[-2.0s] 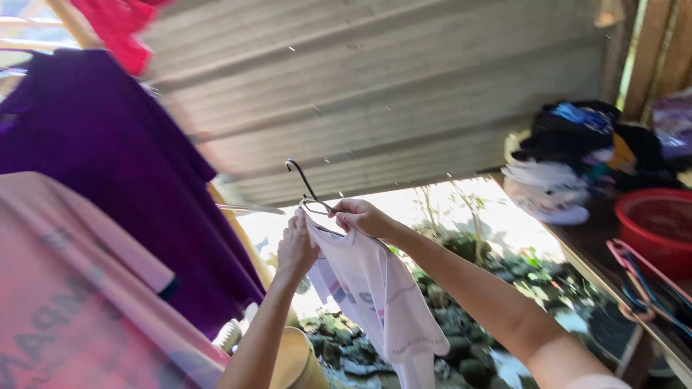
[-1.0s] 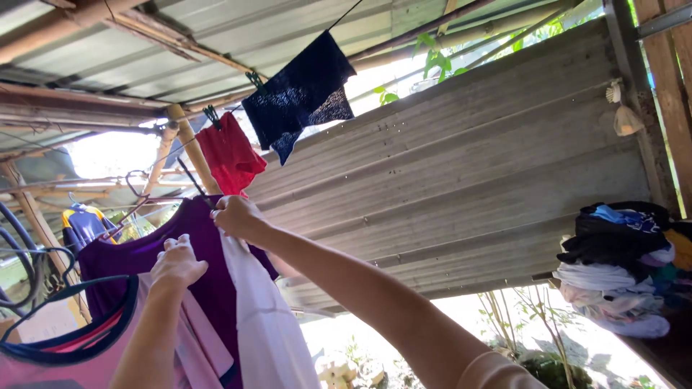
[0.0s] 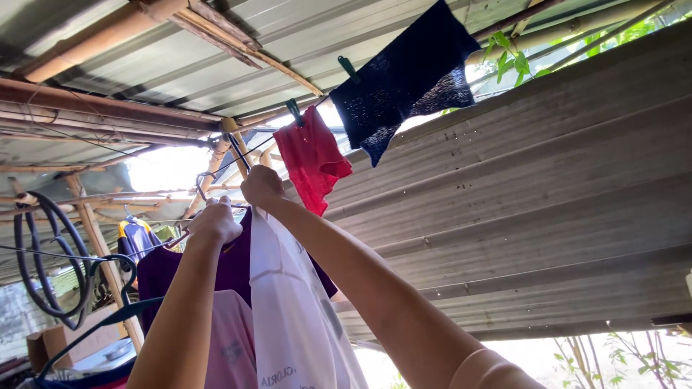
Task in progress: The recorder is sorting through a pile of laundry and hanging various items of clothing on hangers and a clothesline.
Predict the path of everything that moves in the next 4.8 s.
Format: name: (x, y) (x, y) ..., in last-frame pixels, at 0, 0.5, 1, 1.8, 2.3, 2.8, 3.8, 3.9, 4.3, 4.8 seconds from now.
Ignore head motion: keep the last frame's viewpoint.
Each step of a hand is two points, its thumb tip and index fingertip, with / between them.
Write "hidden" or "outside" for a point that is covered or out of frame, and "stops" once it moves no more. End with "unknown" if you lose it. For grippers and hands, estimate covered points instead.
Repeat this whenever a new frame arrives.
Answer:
white number 12 jersey on a black hanger: (294, 308) (289, 325) (253, 328) (270, 315) hidden hidden hidden hidden hidden hidden
left hand: (236, 228)/(225, 201) (243, 214)/(228, 216) (230, 244)/(204, 250) (347, 318)/(330, 289) (572, 381)/(566, 353) outside outside outside outside outside
right hand: (247, 182)/(255, 182) (243, 202)/(248, 201) (234, 233)/(236, 231) (335, 297)/(330, 277) (586, 360)/(583, 340) outside outside outside outside outside

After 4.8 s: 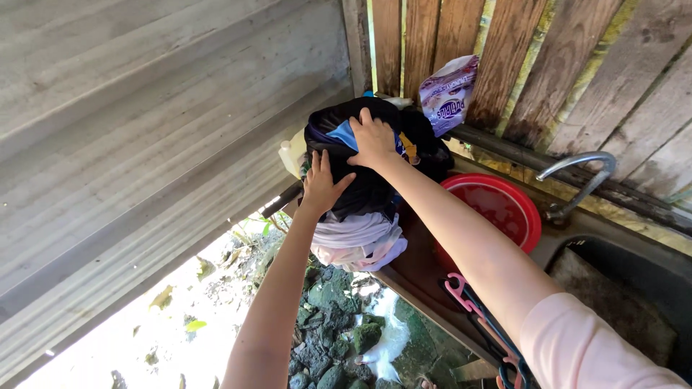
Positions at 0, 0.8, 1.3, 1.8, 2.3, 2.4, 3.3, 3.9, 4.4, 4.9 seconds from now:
blue and black hooded jersey: (344, 135) (348, 137) (354, 135) (396, 102) (416, 144) (412, 153) (408, 210) (395, 299) (398, 355) (406, 382)
left hand: (355, 178)/(322, 149) (368, 195)/(324, 155) (373, 196)/(316, 138) (371, 201)/(333, 152) (375, 208)/(346, 162) (370, 204)/(348, 165) (350, 271)/(332, 235) outside/(412, 368) outside outside
right hand: (349, 165)/(349, 113) (356, 160)/(353, 111) (361, 157)/(366, 124) (410, 124)/(426, 102) (439, 166)/(444, 151) (434, 177)/(438, 164) (489, 310)/(498, 262) outside outside outside

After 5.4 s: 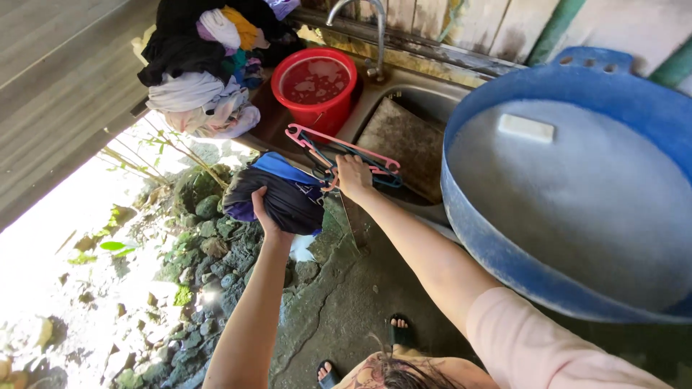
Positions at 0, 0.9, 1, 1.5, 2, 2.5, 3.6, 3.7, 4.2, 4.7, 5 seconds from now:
blue and black hooded jersey: (276, 194) (271, 194) (271, 196) (265, 204) (239, 273) (210, 289) (171, 320) (165, 349) (156, 352) (186, 339) (187, 340)
dark teal hanger: (344, 168) (347, 161) (348, 160) (320, 171) (231, 211) (238, 199) (210, 248) (208, 252) (170, 231) (150, 223) (188, 222)
pink hanger: (343, 145) (331, 148) (330, 150) (350, 178) stops
left hand: (260, 188)/(280, 181) (254, 188)/(277, 179) (255, 188)/(276, 179) (246, 197)/(265, 188) (206, 259)/(224, 262) (152, 306)/(156, 307) (85, 331)/(112, 316) (71, 337)/(99, 319) (106, 337)/(99, 330) (131, 330)/(143, 318) (104, 317)/(125, 325)
right hand: (335, 172)/(340, 162) (346, 155)/(345, 148) (347, 154)/(344, 146) (325, 157)/(327, 157) (222, 282)/(250, 231) (238, 244)/(227, 252) (197, 278)/(199, 278) (185, 287)/(180, 280) (137, 307)/(128, 311) (126, 285)/(118, 304) (166, 294)/(174, 287)

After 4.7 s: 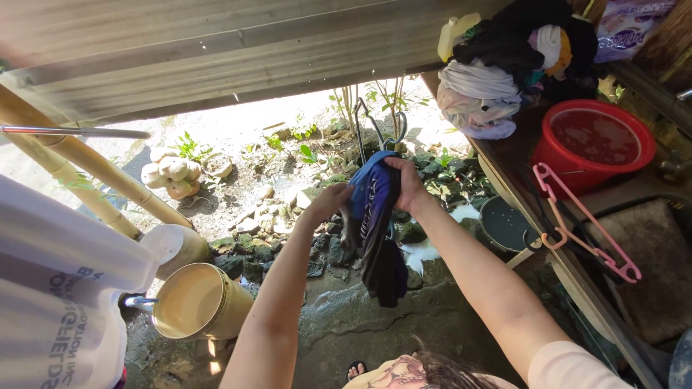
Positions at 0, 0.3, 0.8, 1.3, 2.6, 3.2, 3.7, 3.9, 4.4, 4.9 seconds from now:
blue and black hooded jersey: (376, 221) (368, 223) (366, 236) (364, 228) (349, 228) (355, 236) (340, 215) (339, 219) (323, 239) (319, 233)
dark teal hanger: (378, 135) (391, 154) (384, 159) (378, 164) (368, 157) (373, 145) (364, 164) (362, 167) (345, 159) (327, 151)
left hand: (353, 187)/(352, 187) (345, 166)/(341, 182) (378, 199)/(363, 177) (346, 198)/(347, 193) (330, 189)/(319, 202) (331, 184)/(333, 185) (315, 188)/(301, 172) (318, 181)/(300, 172) (306, 198)/(298, 171) (285, 208)/(281, 211)
right hand: (386, 157)/(375, 164) (387, 183)/(388, 184) (377, 175)/(379, 185) (368, 184)/(371, 190) (354, 174)/(360, 175) (357, 158)/(359, 167) (352, 185)/(371, 180) (343, 185)/(372, 170) (326, 185)/(326, 175) (325, 176)/(329, 176)

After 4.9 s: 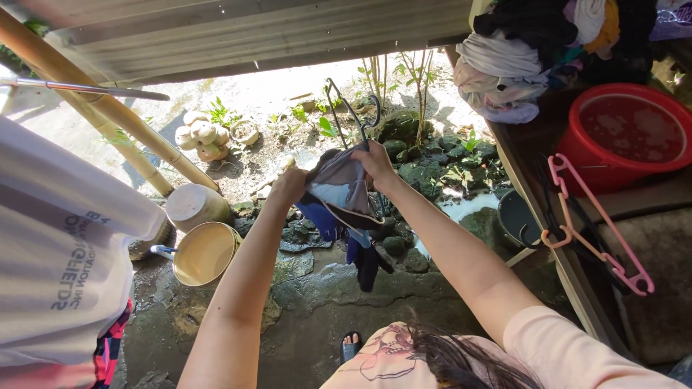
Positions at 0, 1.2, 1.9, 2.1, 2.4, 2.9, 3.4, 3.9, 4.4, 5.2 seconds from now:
blue and black hooded jersey: (341, 211) (303, 217) (347, 204) (346, 197) (345, 206) (324, 216) (314, 219) (326, 219) (338, 214) (332, 214)
dark teal hanger: (357, 128) (344, 174) (366, 140) (377, 123) (361, 118) (326, 124) (291, 176) (309, 160) (315, 161) (311, 152)
left hand: (310, 183)/(307, 185) (299, 160)/(291, 160) (347, 154)/(333, 157) (359, 143)/(344, 150) (345, 138)/(336, 146) (305, 150)/(301, 159) (286, 189)/(271, 193) (295, 169)/(280, 166) (308, 174)/(297, 181) (297, 164)/(287, 168)
right hand: (353, 154)/(357, 154) (362, 177)/(363, 183) (365, 164)/(369, 161) (358, 190)/(360, 170) (358, 189)/(358, 178) (364, 214)/(366, 201) (375, 183)/(377, 179) (347, 187)/(346, 177) (348, 160)/(361, 170) (359, 170)/(354, 150)

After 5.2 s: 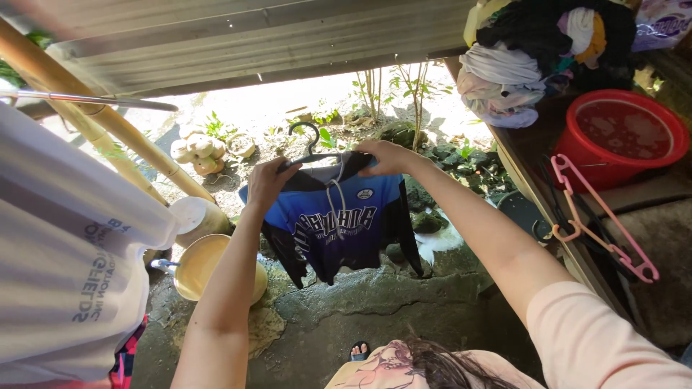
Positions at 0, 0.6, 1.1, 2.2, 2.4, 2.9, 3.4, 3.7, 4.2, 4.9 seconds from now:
blue and black hooded jersey: (333, 216) (332, 228) (330, 236) (201, 360) outside outside outside hidden hidden hidden
dark teal hanger: (311, 156) (310, 168) (295, 181) (70, 327) outside hidden hidden hidden hidden hidden
left hand: (299, 167)/(288, 172) (265, 199)/(263, 192) (265, 208)/(262, 194) outside/(30, 387) outside unknown
right hand: (359, 173)/(354, 153) (332, 169)/(336, 172) (317, 181)/(323, 184) (106, 304)/(117, 298) (46, 383)/(56, 372) unknown

